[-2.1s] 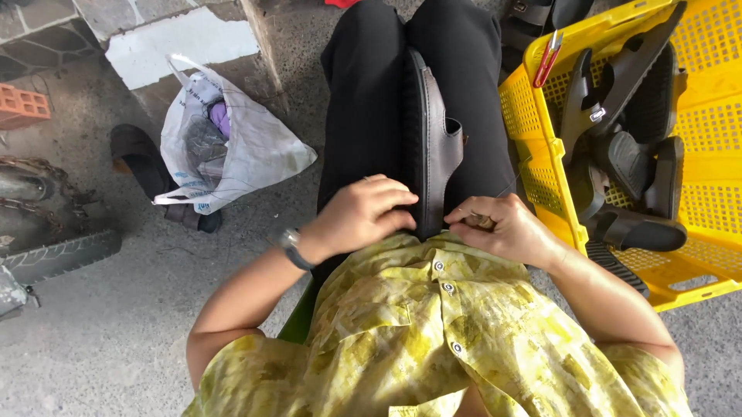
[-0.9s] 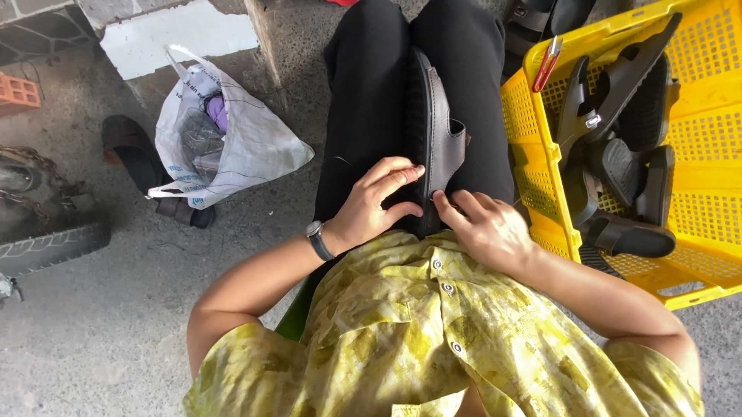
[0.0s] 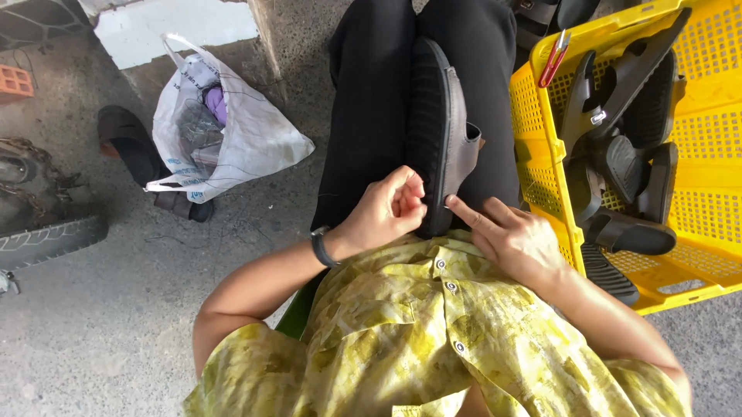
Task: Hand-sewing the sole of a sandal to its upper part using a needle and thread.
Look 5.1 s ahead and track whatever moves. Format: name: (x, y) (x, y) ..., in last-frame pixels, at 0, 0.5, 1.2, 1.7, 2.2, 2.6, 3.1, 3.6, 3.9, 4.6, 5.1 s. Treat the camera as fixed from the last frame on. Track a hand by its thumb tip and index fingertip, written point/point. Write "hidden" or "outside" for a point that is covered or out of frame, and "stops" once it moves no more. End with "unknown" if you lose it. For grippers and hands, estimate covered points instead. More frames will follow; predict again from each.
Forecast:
sewing awl needle with wooden handle: (459, 212) (458, 216) (457, 228) (456, 216) (455, 219) (456, 218) (468, 214) (456, 222) (457, 222) (459, 219) (474, 223)
left hand: (429, 216)/(424, 191) (442, 233)/(439, 229) (442, 236)/(432, 235) (443, 232)/(433, 232) (442, 232)/(433, 233) (443, 230)/(434, 231) (445, 234)/(437, 232) (448, 234)/(438, 234) (447, 233)/(438, 234) (447, 232)/(438, 233) (433, 237)/(426, 206)
right hand: (476, 223)/(457, 202) (475, 228)/(462, 220) (470, 230)/(468, 225) (468, 224)/(463, 219) (466, 229)/(462, 224) (474, 226)/(464, 220) (476, 224)/(470, 219) (467, 228)/(464, 222) (465, 228)/(463, 223) (471, 226)/(467, 221) (595, 171)/(601, 163)

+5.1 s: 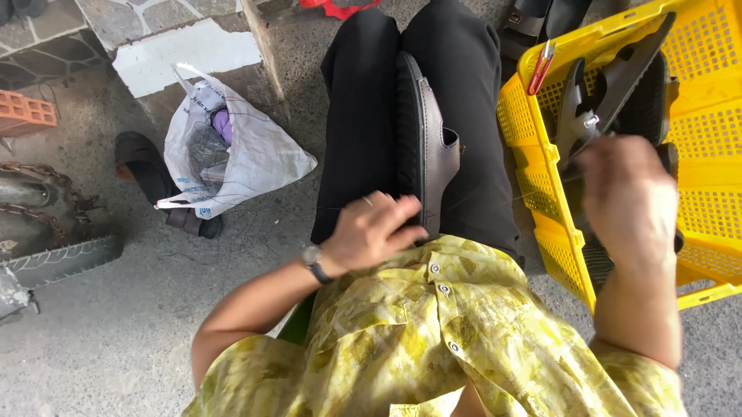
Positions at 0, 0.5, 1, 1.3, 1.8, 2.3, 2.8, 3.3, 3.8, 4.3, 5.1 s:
sewing awl needle with wooden handle: (465, 223) (479, 227) (448, 212) (454, 206) (436, 201) (444, 206) (528, 195) (501, 210) (477, 224) (478, 220) (462, 200)
left hand: (425, 238)/(417, 208) (371, 168)/(402, 178) (392, 187)/(376, 195) (416, 208)/(405, 152) (429, 224)/(421, 157) (411, 210)/(422, 200) (436, 207)/(449, 179) (426, 230)/(426, 227) (382, 182)/(398, 198) (310, 74)/(335, 94) (429, 219)/(410, 140)
right hand: (581, 168)/(586, 160) (458, 230)/(451, 222) (447, 224)/(448, 210) (465, 214)/(438, 200) (450, 214)/(436, 199) (442, 215)/(441, 202) (517, 207)/(486, 186) (494, 234)/(476, 226) (460, 227)/(452, 217) (450, 224)/(442, 213) (460, 212)/(439, 189)

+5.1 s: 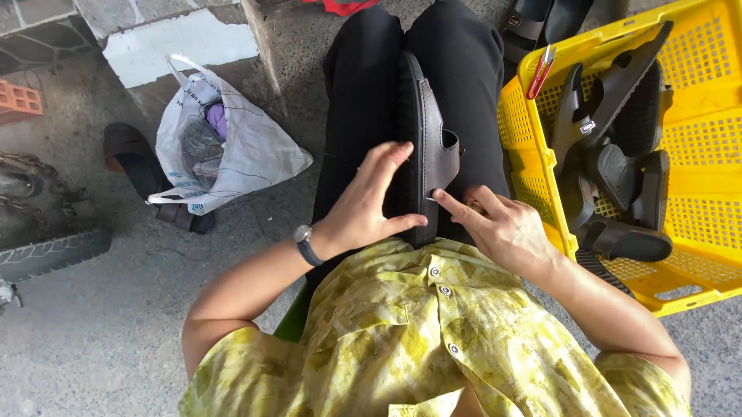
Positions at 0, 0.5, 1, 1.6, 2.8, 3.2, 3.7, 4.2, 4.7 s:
sewing awl needle with wooden handle: (461, 205) (465, 205) (431, 198) (438, 202) hidden (479, 226) (450, 204) (443, 193) (438, 191)
thin dark sewing thread: hidden hidden hidden hidden (430, 203) (492, 193) (397, 157) hidden hidden
left hand: (428, 223)/(411, 144) (424, 217)/(411, 146) (428, 222)/(415, 143) (404, 226)/(408, 229) (429, 232)/(415, 202) (384, 174)/(408, 188) (378, 87)/(373, 129) (418, 213)/(411, 152) (423, 214)/(419, 152)
right hand: (459, 216)/(438, 193) (460, 213)/(434, 196) (447, 218)/(430, 195) (441, 216)/(435, 192) (691, 173)/(686, 165) (461, 228)/(453, 217) (451, 209)/(439, 186) (464, 203)/(435, 187) (457, 205)/(437, 190)

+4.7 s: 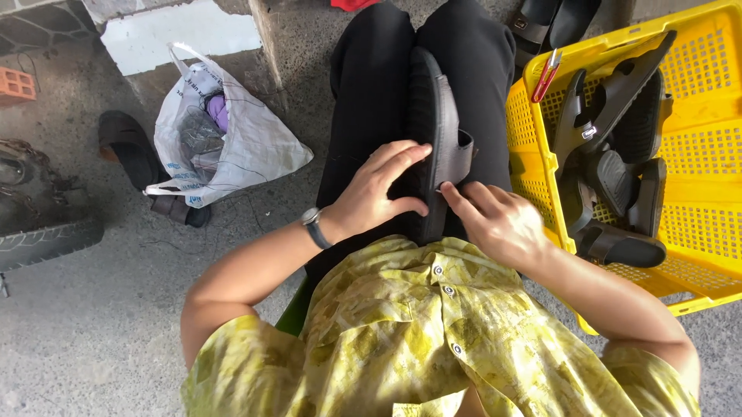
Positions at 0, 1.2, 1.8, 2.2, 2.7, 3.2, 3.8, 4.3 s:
sewing awl needle with wooden handle: (445, 191) (518, 199) (639, 205) (480, 221) (455, 206) (465, 192) (426, 185) (439, 195)
thin dark sewing thread: hidden (470, 202) (441, 201) (498, 190) (402, 147) (341, 151) (341, 151) (421, 194)
left hand: (430, 214)/(428, 151) (437, 203)/(462, 186) (434, 226)/(431, 205) (396, 161)/(420, 181) (367, 52)/(376, 94) (425, 211)/(421, 132) (424, 211)/(426, 143) (410, 215)/(425, 211)
right hand: (464, 206)/(444, 190) (515, 210)/(486, 195) (646, 205)/(638, 166) (469, 213)/(458, 199) (448, 196)/(450, 170) (472, 198)/(444, 180) (436, 197)/(433, 186) (442, 208)/(444, 189)

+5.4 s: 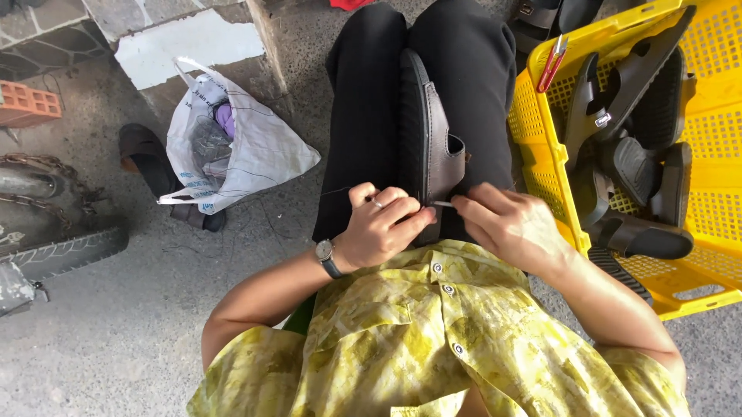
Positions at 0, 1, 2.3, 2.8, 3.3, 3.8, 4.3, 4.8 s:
dark brown slide sandal with black sole: (430, 139) (419, 146) (419, 144) (407, 146) (407, 145) (408, 140) (472, 142) (462, 135)
sewing awl needle with wooden handle: (450, 204) (470, 204) (429, 180) (442, 189) (473, 194) (448, 183) (459, 184) (472, 185)
thin dark sewing thread: (336, 191) (401, 151) hidden hidden (405, 193) (407, 194) (426, 194) (446, 195)
left hand: (430, 211)/(430, 215) (378, 60)/(406, 100) (426, 213)/(417, 131) (407, 201)/(397, 193) (431, 213)/(422, 138) (440, 213)/(433, 140) (455, 240)/(435, 140) (444, 236)/(430, 147)
right hand: (464, 211)/(456, 201) (449, 199)/(441, 192) (445, 193)/(440, 181) (445, 204)/(448, 186) (472, 204)/(444, 182) (457, 198)/(452, 178) (506, 204)/(519, 181) (475, 199)/(482, 176)

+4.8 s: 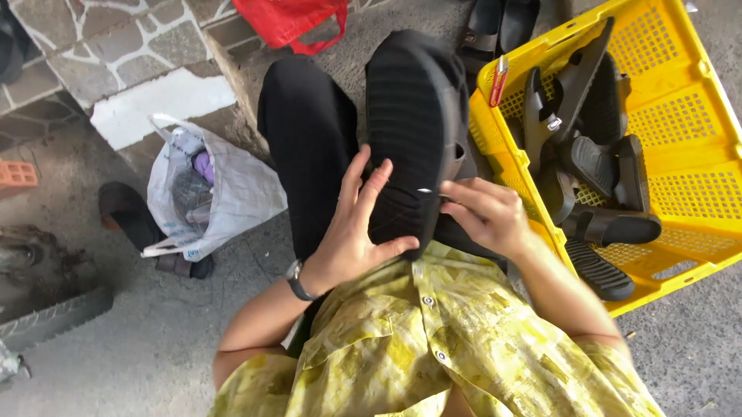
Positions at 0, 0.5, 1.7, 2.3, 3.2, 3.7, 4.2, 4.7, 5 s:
dark brown slide sandal with black sole: (415, 148) (393, 169) stops
sewing awl needle with wooden handle: (438, 193) (476, 200) (466, 184) (426, 205) (426, 208) (656, 194) (464, 204) (433, 222) (443, 184)
thin dark sewing thread: (412, 206) (432, 203) hidden (456, 183) (452, 184) (409, 206) (368, 203) hidden hidden
left hand: (419, 244)/(392, 164) (418, 237)/(390, 163) (423, 249)/(386, 170) (417, 248)/(385, 172) (417, 249)/(385, 172) (387, 221)/(384, 206) (370, 218)/(346, 158) (415, 242)/(382, 161) (416, 245)/(383, 164)
right hand: (444, 206)/(445, 184) (459, 215)/(452, 172) (439, 192)/(458, 159) (435, 216)/(430, 204) (431, 217)/(431, 211) (684, 200)/(667, 183) (448, 218)/(459, 181) (433, 233)/(429, 211) (420, 194)/(443, 150)

